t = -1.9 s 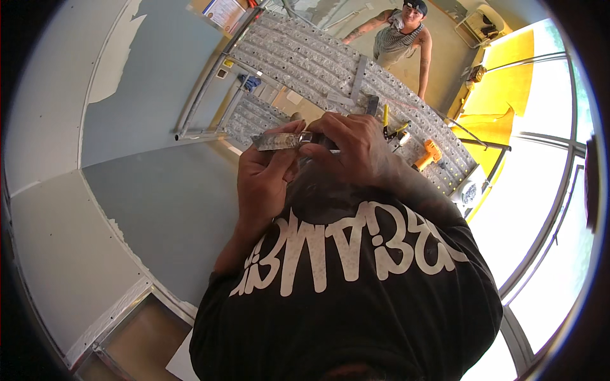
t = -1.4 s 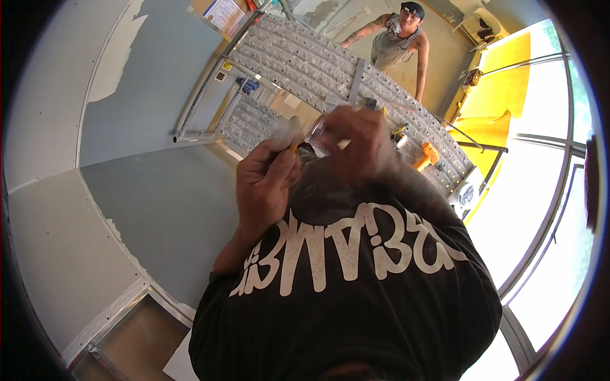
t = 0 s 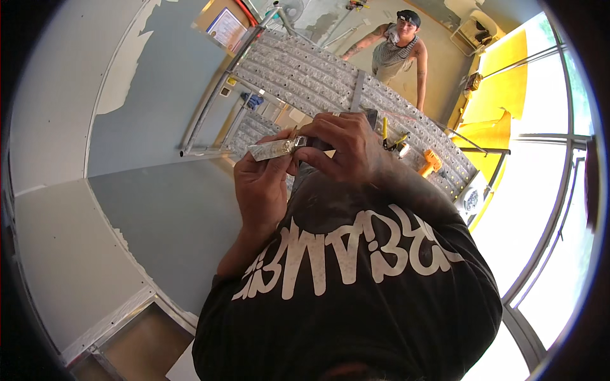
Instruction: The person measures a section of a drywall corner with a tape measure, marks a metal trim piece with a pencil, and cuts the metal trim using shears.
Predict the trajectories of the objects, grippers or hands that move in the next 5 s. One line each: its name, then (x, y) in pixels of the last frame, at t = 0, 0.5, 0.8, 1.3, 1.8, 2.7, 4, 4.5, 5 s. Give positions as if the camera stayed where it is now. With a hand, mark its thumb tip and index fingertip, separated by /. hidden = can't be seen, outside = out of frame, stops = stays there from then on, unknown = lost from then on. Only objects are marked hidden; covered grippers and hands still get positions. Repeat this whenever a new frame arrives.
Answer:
snap-off utility knife: (299, 143) (370, 87) (303, 138) (302, 141) (299, 133) (301, 128) (359, 100) (363, 110) (358, 101)
short yellow pencil: (294, 133) (282, 146) (295, 131) hidden hidden hidden (281, 129) (262, 127) (258, 125)
left hand: (282, 147)/(285, 129) (277, 155)/(282, 139) (287, 144)/(292, 121) (291, 155)/(296, 124) (288, 141)/(289, 118) (290, 134)/(290, 115) (278, 119)/(286, 106) (260, 123)/(262, 111) (256, 123)/(258, 110)
right hand: (302, 157)/(304, 136) (353, 87)/(358, 79) (304, 153)/(307, 133) (306, 153)/(302, 127) (302, 145)/(307, 131) (303, 141)/(309, 125) (349, 91)/(343, 95) (371, 109)/(357, 121) (364, 102)/(354, 115)

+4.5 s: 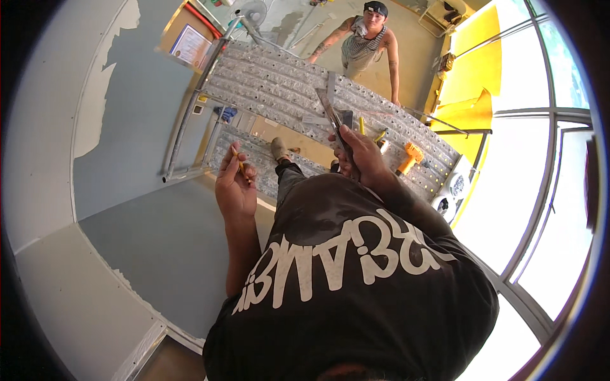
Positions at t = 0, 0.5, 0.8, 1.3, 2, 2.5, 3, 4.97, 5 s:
snap-off utility knife: (337, 126) (331, 117) (328, 120) (330, 131) (333, 133) (338, 105) (351, 92) (416, 132) (411, 129)
short yellow pencil: (237, 158) (233, 158) (233, 158) (234, 156) (233, 163) (234, 174) (228, 169) (301, 113) (300, 110)
left hand: (234, 155)/(235, 142) (230, 157)/(230, 142) (230, 155)/(230, 141) (232, 155)/(231, 140) (231, 161)/(230, 148) (231, 165)/(230, 154) (224, 163)/(226, 152) (320, 94)/(328, 102) (319, 93)/(329, 101)
right hand: (345, 125)/(332, 138) (338, 118)/(329, 132) (331, 121)/(326, 134) (334, 139)/(326, 112) (338, 133)/(330, 124) (342, 111)/(337, 102) (353, 89)/(348, 88) (397, 140)/(402, 134) (407, 137)/(411, 131)

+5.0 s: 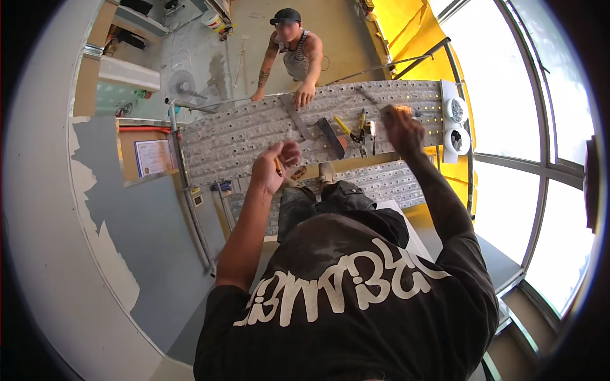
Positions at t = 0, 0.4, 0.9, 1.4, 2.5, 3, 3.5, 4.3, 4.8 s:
snap-off utility knife: (383, 108) (331, 139) (317, 158) (317, 173) (357, 165) (350, 176) (349, 183) (352, 191) (361, 167)
short yellow pencil: (278, 166) (269, 168) (251, 172) (243, 191) (244, 204) (261, 185) (266, 184) (266, 170) (235, 178)
left hand: (283, 140)/(296, 139) (277, 151)/(285, 146) (272, 156)/(272, 147) (268, 176)/(263, 147) (277, 181)/(278, 163) (296, 150)/(301, 129) (303, 150)/(304, 132) (294, 144)/(295, 130) (247, 151)/(252, 142)
right hand: (384, 118)/(384, 110) (343, 148)/(342, 131) (325, 173)/(328, 148) (329, 184)/(333, 160) (372, 167)/(343, 168) (372, 175)/(339, 194) (371, 182)/(340, 197) (371, 183)/(342, 203) (371, 172)/(352, 192)

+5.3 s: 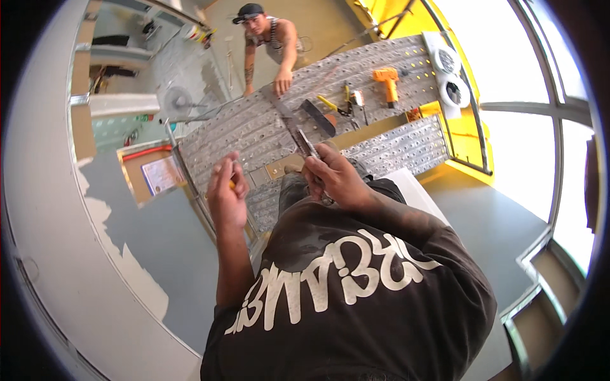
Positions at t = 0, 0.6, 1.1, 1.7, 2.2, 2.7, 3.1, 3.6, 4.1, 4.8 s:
snap-off utility knife: (306, 147) (310, 135) (295, 133) (277, 151) (270, 146) (253, 158) (261, 185) (235, 221) (225, 284) (243, 298)
short yellow pencil: (232, 185) (265, 153) (265, 133) (262, 138) stops
yellow-handled metal shears: (343, 109) (343, 109) (343, 109) (343, 109) (350, 110) (332, 116) (262, 193) (239, 228) (219, 261) (226, 289)
left hand: (227, 161)/(233, 154) (264, 150)/(262, 151) (269, 135)/(264, 134) (272, 146)/(282, 148) (269, 146)/(277, 145) (251, 159)/(258, 156) (258, 184)/(265, 178) (236, 220)/(241, 215) (227, 285)/(230, 282) (243, 302)/(243, 296)
right hand: (308, 157)/(298, 159) (314, 138)/(312, 142) (298, 136)/(295, 137) (334, 115)/(334, 115) (353, 91)/(353, 90) (353, 112)/(359, 119) (292, 197)/(289, 200) (252, 227)/(255, 223) (230, 255)/(223, 250) (233, 279)/(228, 275)

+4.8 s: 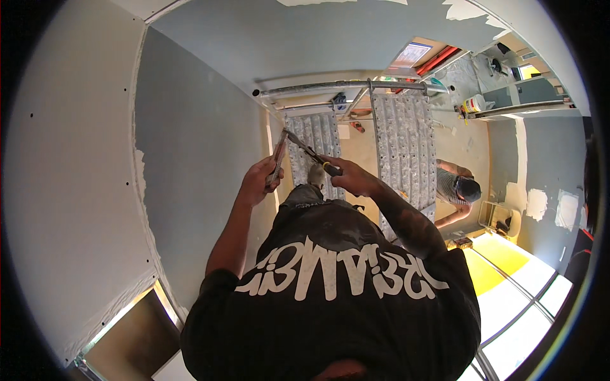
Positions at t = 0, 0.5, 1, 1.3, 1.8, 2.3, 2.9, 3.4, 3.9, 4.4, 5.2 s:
snap-off utility knife: (277, 158) (265, 165) (229, 176) (237, 178) (265, 158) (261, 169) (237, 185) (215, 206) (229, 187) (243, 178) (406, 175)
yellow-handled metal shears: (318, 160) (309, 161) (305, 170) (317, 166) (322, 162) (317, 173) (295, 181) (285, 195) (303, 181) (316, 180) (406, 280)
left hand: (272, 159)/(280, 158) (260, 163)/(265, 169) (221, 177)/(232, 173) (234, 174)/(244, 167) (258, 159)/(264, 161) (255, 166)/(262, 168) (232, 184)/(241, 182) (210, 203)/(218, 198) (226, 190)/(232, 187) (239, 181)/(245, 177) (395, 180)/(396, 179)
right hand: (334, 181)/(324, 154) (324, 179)/(314, 167) (281, 183)/(272, 174) (301, 185)/(293, 171) (328, 182)/(316, 161) (325, 188)/(310, 164) (290, 189)/(291, 189) (267, 193)/(268, 198) (305, 184)/(300, 188) (326, 185)/(317, 186) (398, 281)/(399, 277)

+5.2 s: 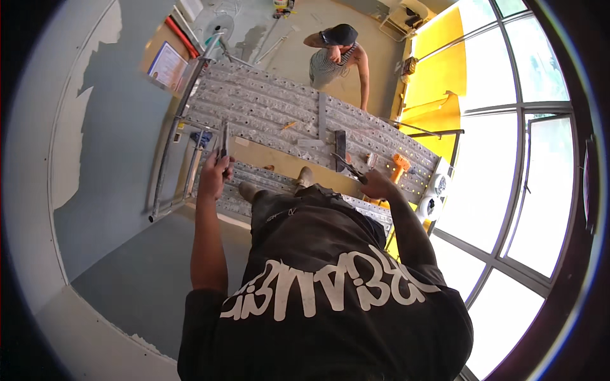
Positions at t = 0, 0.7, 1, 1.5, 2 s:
snap-off utility knife: (223, 143) (286, 130) (282, 96) (285, 88) (286, 90)
yellow-handled metal shears: (360, 176) (386, 161) (378, 150) stops
left hand: (226, 156)/(229, 152) (285, 139)/(282, 142) (279, 105)/(275, 106) (283, 95)/(279, 94) (286, 120)/(282, 116)
right hand: (363, 182)/(362, 177) (376, 168)/(378, 167) (370, 157)/(376, 158) (355, 175)/(364, 166) (336, 184)/(339, 178)

